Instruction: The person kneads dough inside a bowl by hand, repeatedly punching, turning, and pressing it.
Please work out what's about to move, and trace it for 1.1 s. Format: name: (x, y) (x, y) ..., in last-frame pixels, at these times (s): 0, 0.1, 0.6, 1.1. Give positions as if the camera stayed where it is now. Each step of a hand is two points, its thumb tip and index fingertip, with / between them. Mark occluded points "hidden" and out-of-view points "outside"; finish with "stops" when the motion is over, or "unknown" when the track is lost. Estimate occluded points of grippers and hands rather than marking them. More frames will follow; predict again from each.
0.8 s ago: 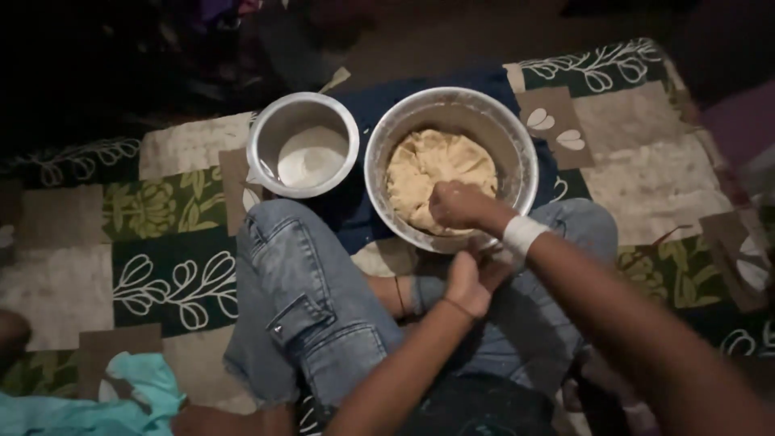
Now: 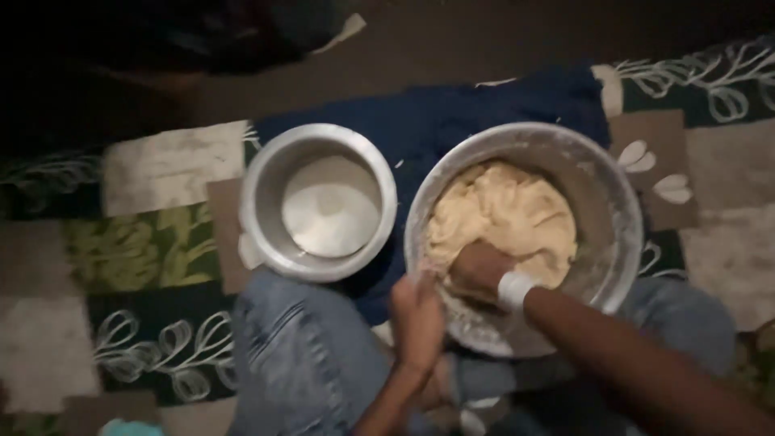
large metal mixing bowl: (524, 239) (515, 232) (507, 228) (531, 236)
lump of beige dough: (503, 228) (494, 212) (486, 208) (511, 218)
left hand: (425, 266)/(433, 284) (424, 264)/(432, 281) (477, 300)/(498, 301) (422, 224)/(422, 233)
right hand: (450, 275)/(461, 271) (449, 264)/(460, 262) (476, 242)/(483, 236) (452, 270)/(461, 263)

